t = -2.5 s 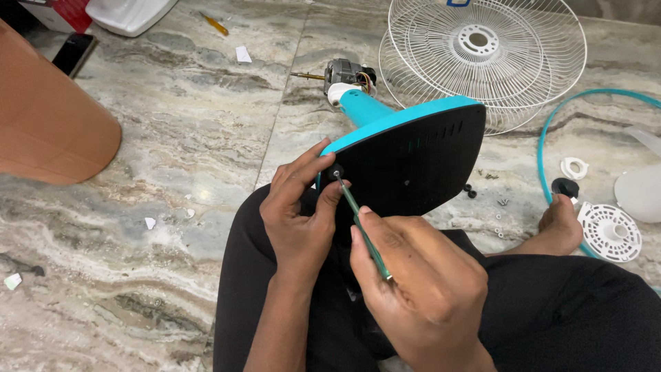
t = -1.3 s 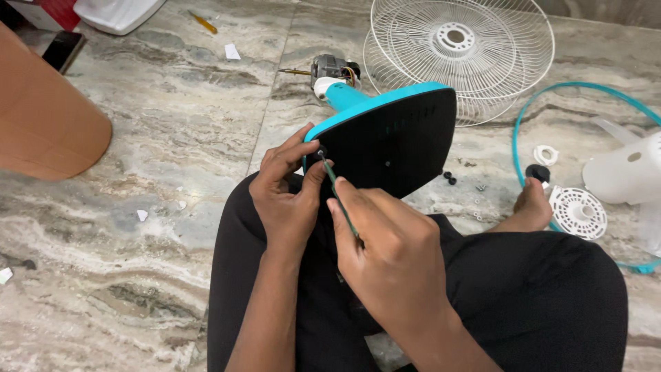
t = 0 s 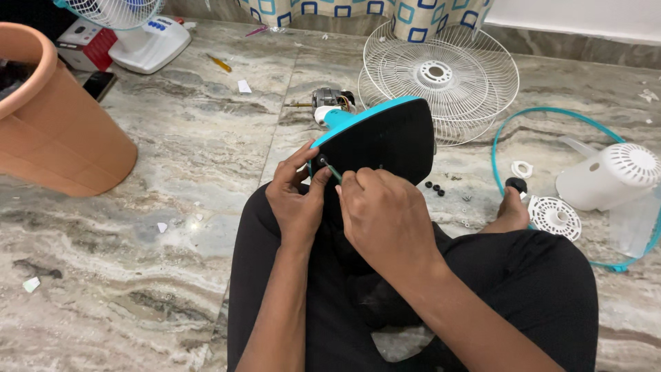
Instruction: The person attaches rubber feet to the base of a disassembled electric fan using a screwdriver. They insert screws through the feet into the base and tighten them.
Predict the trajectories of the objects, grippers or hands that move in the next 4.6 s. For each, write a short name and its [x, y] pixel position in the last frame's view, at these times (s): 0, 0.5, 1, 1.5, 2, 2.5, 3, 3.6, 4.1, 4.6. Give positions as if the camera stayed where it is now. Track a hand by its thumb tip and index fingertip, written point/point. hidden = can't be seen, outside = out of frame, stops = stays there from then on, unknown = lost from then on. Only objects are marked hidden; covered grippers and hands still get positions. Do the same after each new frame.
green-handled screwdriver: [337, 176] [353, 184] [334, 170] [336, 171] [331, 169] [332, 169] [338, 187] [330, 170] [334, 175] [347, 188]
right hand: [338, 191]/[351, 187] [343, 178]/[356, 190] [343, 188]/[343, 171] [335, 181]/[349, 184] [338, 189]/[338, 176] [331, 179]/[342, 184] [332, 190]/[339, 177] [337, 188]/[340, 174] [335, 190]/[348, 185] [337, 179]/[345, 193]

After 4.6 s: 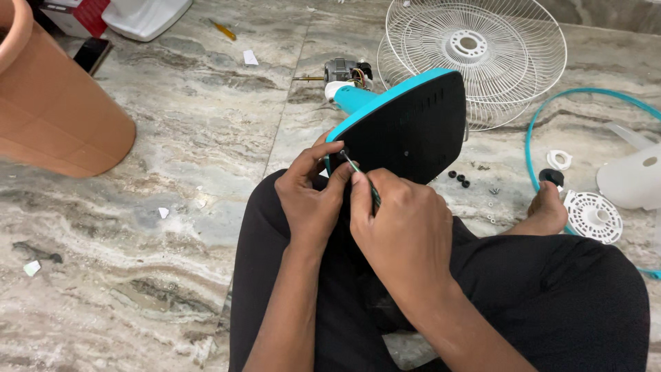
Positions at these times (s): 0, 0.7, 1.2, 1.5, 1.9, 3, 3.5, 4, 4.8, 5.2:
green-handled screwdriver: [370, 187] [356, 167] [372, 178] [378, 183] [361, 167] [359, 173] [364, 168] [374, 180] [405, 149] [374, 163]
left hand: [350, 164]/[340, 143] [351, 166]/[340, 144] [356, 167]/[343, 145] [356, 164]/[343, 144] [355, 165]/[341, 144] [352, 168]/[342, 148] [358, 170]/[345, 151] [358, 170]/[344, 151] [363, 168]/[329, 141] [353, 164]/[329, 141]
right hand: [360, 177]/[367, 192] [374, 185]/[376, 182] [363, 172]/[370, 189] [361, 179]/[376, 176] [366, 185]/[375, 173] [360, 190]/[367, 175] [370, 178]/[382, 187] [372, 178]/[378, 182] [381, 143]/[395, 148] [349, 163]/[358, 150]

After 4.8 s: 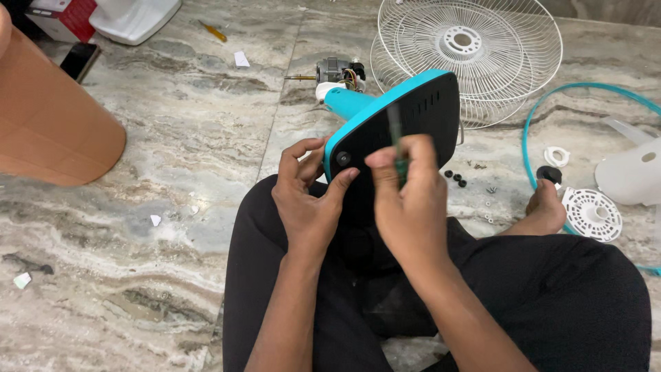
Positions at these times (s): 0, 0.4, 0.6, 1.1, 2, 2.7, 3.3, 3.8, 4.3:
green-handled screwdriver: [398, 150] [366, 164] [365, 165] [415, 174] [435, 180] [507, 161] [479, 173] [484, 160] [410, 184]
turquoise and black fan base with motor: [396, 131] [394, 129] [393, 130] [385, 131] [383, 138] stops
black rubber foot: [343, 158] [340, 158] [341, 159] [329, 150] [325, 157] stops
small silver screw: [343, 158] [338, 155] [336, 154] [329, 150] [325, 157] stops
black rubber foot: [462, 183] [462, 183] [462, 183] [462, 183] [462, 183] [462, 183] [464, 179] [462, 149] [391, 180]
left hand: [355, 169]/[320, 143] [345, 166]/[320, 142] [347, 165]/[321, 141] [342, 162]/[303, 134] [364, 196]/[313, 142] [359, 195]/[314, 151] [364, 193]/[296, 151] [362, 195]/[366, 178] [374, 199]/[364, 172]
right hand: [372, 145]/[387, 149] [341, 165]/[349, 152] [342, 165]/[350, 153] [384, 177]/[391, 169] [415, 192]/[419, 188] [486, 180]/[493, 180] [460, 188]/[477, 185] [453, 162]/[458, 159] [372, 199]/[378, 190]

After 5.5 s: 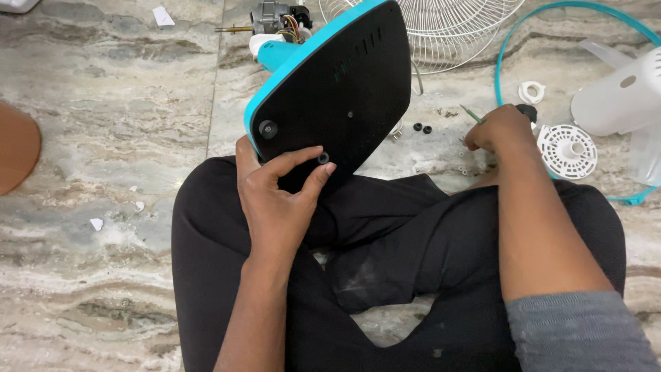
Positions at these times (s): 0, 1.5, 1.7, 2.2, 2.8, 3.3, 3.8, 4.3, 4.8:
green-handled screwdriver: [474, 117] [448, 140] [447, 140] [450, 128] [406, 126] [367, 141] [362, 142] stops
black rubber foot: [268, 129] [266, 131] [265, 130] [268, 130] [269, 131] [272, 130] [272, 129] [274, 128] [281, 126]
small silver screw: [268, 129] [266, 131] [265, 130] [268, 130] [269, 131] [272, 130] [272, 129] [274, 128] [281, 126]
small metal washer: hidden hidden hidden hidden [361, 140] [326, 163] [324, 166] stops
right hand: [469, 147]/[486, 138] [470, 162]/[492, 154] [469, 160]/[488, 153] [453, 148]/[465, 141] [369, 145]/[370, 138] [331, 164]/[335, 150] [324, 168]/[330, 147] [324, 170]/[329, 147] [329, 164]/[347, 138]

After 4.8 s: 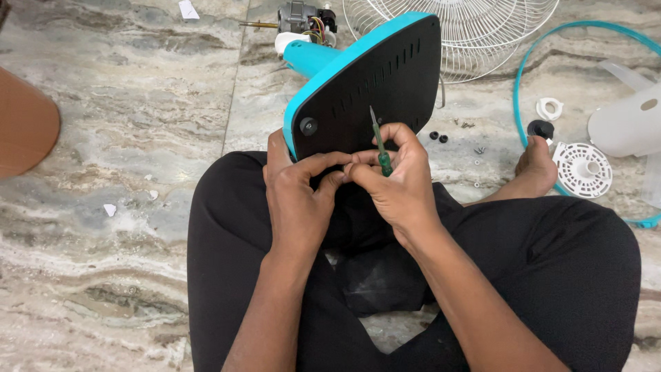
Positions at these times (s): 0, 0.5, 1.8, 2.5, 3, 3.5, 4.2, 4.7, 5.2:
green-handled screwdriver: [380, 146] [389, 143] [390, 141] [391, 142] [390, 146] [392, 148] [394, 147] [389, 143] [390, 143]
black rubber foot: [345, 168] [341, 168] [352, 154] [350, 159] stops
small metal washer: [343, 169] [341, 168] [351, 157] [350, 161] hidden hidden hidden [346, 162] [348, 163]
left hand: [351, 170]/[347, 153] [343, 173]/[339, 153] [347, 160]/[342, 151] stops
right hand: [351, 166]/[370, 142] [352, 167]/[373, 139] [358, 157]/[362, 141] [355, 164]/[353, 149] [352, 166]/[351, 156] stops

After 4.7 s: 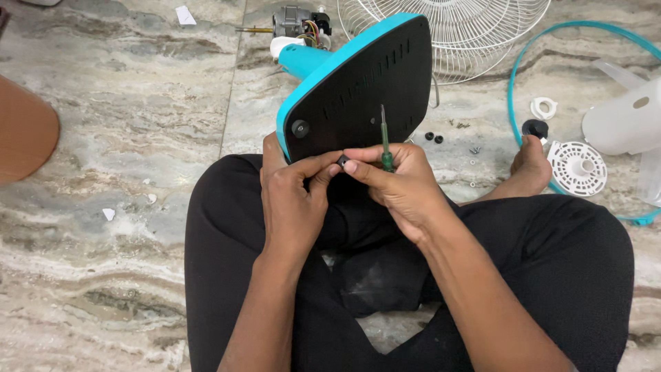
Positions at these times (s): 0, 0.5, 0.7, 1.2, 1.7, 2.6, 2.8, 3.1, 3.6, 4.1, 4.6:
green-handled screwdriver: [385, 144] [386, 143] [386, 144] [388, 143] [387, 144] [386, 143] [385, 143] [378, 143] [457, 126] [487, 125] [477, 127]
black rubber foot: [299, 128] [303, 129] [307, 127] [301, 128] [307, 128] [306, 128] [310, 127] [314, 126] [300, 130] stops
small silver screw: [299, 128] [303, 129] [307, 127] [301, 128] [307, 128] [306, 128] [310, 127] [314, 126] [300, 130] stops
left hand: [337, 165]/[337, 147] [341, 164]/[340, 148] [341, 165]/[342, 148] [356, 179]/[338, 151] [346, 171]/[342, 153] [347, 171]/[342, 151] [350, 175]/[344, 153] [348, 179]/[344, 155] [353, 174]/[338, 150] stops
right hand: [350, 166]/[345, 157] [351, 167]/[348, 160] [349, 166]/[350, 158] [354, 163]/[353, 156] [349, 167]/[350, 154] [354, 165]/[369, 141] [354, 166]/[373, 143] [346, 167]/[366, 146] [436, 138]/[441, 129] [482, 145]/[504, 137] [484, 143]/[498, 135]

